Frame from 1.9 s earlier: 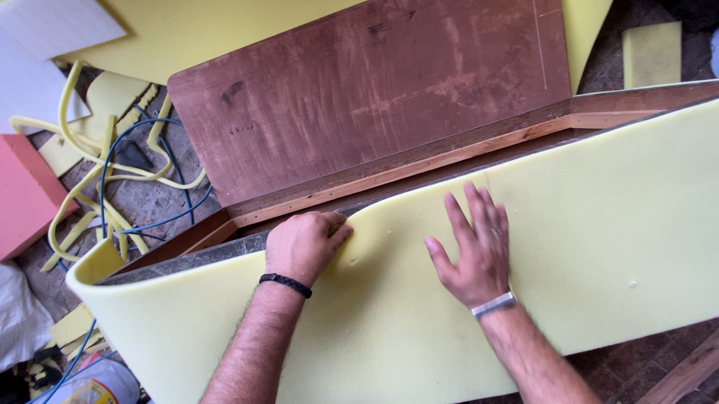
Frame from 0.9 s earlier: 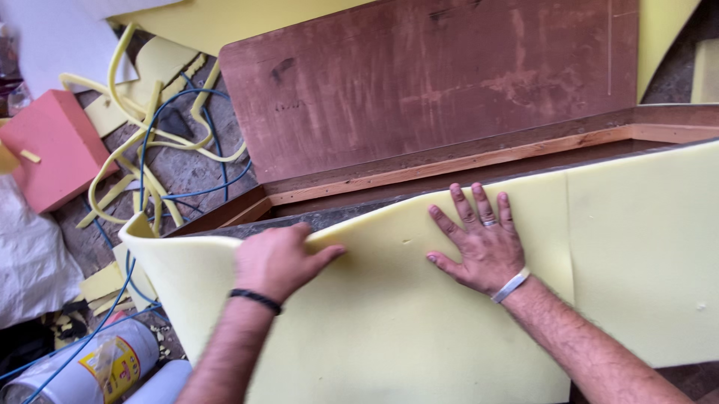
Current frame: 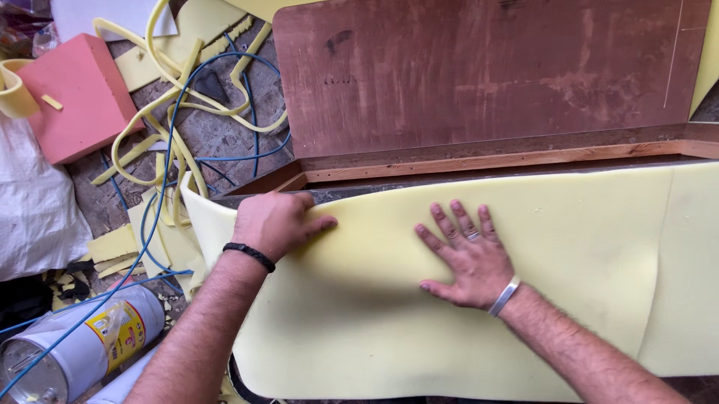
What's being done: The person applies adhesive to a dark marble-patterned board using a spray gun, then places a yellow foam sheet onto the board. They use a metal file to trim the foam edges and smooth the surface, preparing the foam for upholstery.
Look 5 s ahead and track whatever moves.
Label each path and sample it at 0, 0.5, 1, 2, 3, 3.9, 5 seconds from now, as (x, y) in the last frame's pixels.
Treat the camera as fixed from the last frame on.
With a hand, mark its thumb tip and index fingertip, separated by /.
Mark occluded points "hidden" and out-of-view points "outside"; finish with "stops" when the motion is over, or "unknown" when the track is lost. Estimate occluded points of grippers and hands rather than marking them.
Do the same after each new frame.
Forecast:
yellow foam sheet: (421, 292) (378, 293) (385, 309) (418, 322) (382, 245) (393, 255) (377, 258)
left hand: (334, 225)/(305, 216) (199, 259)/(166, 244) (224, 248)/(187, 228) (259, 232)/(230, 186) (394, 266)/(385, 212) (551, 281)/(566, 237) (554, 354)/(569, 310)
right hand: (423, 288)/(420, 229) (396, 281)/(391, 229) (336, 289)/(323, 247) (288, 291)/(278, 247) (522, 366)/(514, 359) (536, 353)/(520, 346) (600, 356)/(638, 346)

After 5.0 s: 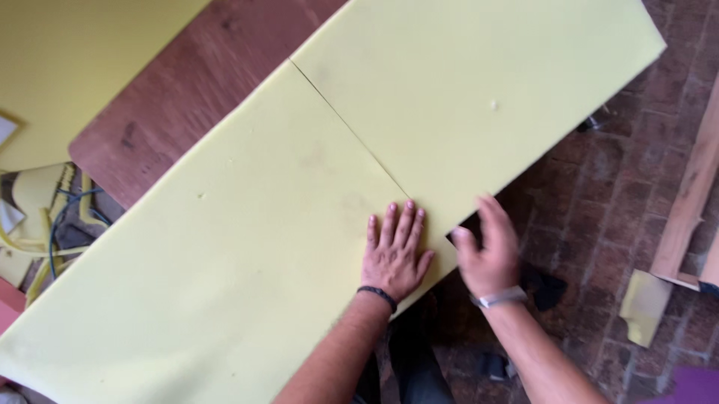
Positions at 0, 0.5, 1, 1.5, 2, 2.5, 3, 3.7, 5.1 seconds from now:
yellow foam sheet: (219, 264) (221, 269) (192, 239) (181, 204) (145, 218) (171, 273) (223, 294) (187, 339) outside
left hand: (434, 252)/(421, 208) (300, 210)/(266, 178) (299, 190)/(266, 156) (293, 186)/(261, 153) (333, 108)/(294, 78) (315, 145)/(283, 114) (217, 303)/(183, 286) (219, 342)/(186, 326) outside
right hand: (464, 230)/(482, 202) (418, 208)/(431, 163) (318, 167)/(314, 110) (333, 88)/(334, 25) (313, 71)/(305, 32) (325, 76)/(319, 39) (214, 221)/(219, 184) (175, 320)/(150, 290) outside

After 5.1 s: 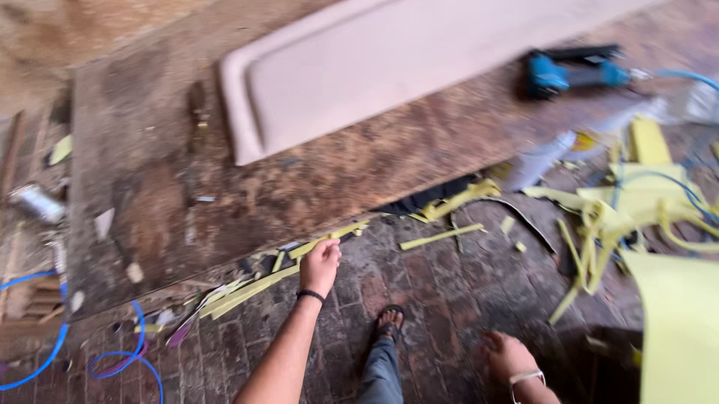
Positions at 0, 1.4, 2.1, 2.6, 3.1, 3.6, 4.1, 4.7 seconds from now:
yellow foam sheet: (680, 325) (680, 325) outside outside outside outside outside outside
long flat metal file: (199, 114) (580, 331) outside outside outside outside outside outside
left hand: (334, 249)/(337, 245) (524, 385)/(530, 378) outside outside outside outside outside outside/(623, 396)
right hand: (481, 346)/(484, 335) (521, 399)/(534, 374) outside outside outside outside outside outside

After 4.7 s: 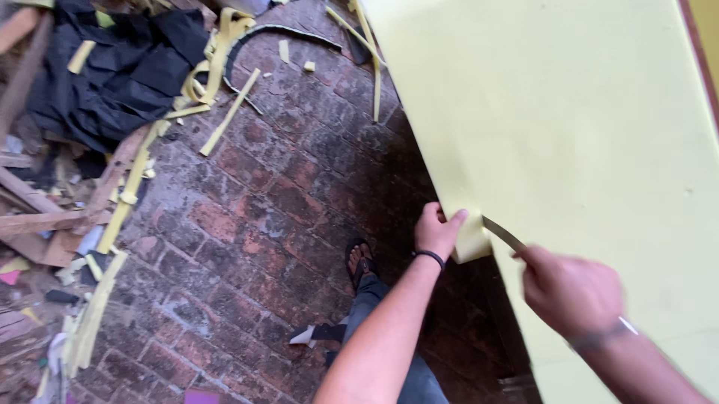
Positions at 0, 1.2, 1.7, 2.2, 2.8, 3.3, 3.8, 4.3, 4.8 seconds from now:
yellow foam sheet: (567, 163) (531, 67) (503, 63) (497, 68) (509, 46) (503, 37) (502, 32) (518, 34) (565, 40)
long flat metal file: (509, 239) (462, 146) (422, 92) (422, 52) (425, 65) (405, 44) (409, 29) (428, 43) (511, 58)
left hand: (463, 215)/(444, 209) (435, 155)/(422, 158) (405, 163)/(394, 164) (410, 161)/(397, 164) (401, 116)/(390, 123) (397, 116)/(389, 122) (393, 115)/(385, 121) (388, 117)/(379, 122) (384, 137)/(382, 135)
right hand: (532, 265)/(518, 259) (480, 150)/(475, 152) (438, 85)/(434, 90) (448, 26)/(442, 35) (447, 75)/(437, 79) (419, 47)/(413, 54) (434, 35)/(430, 39) (450, 56)/(444, 58) (555, 86)/(561, 64)

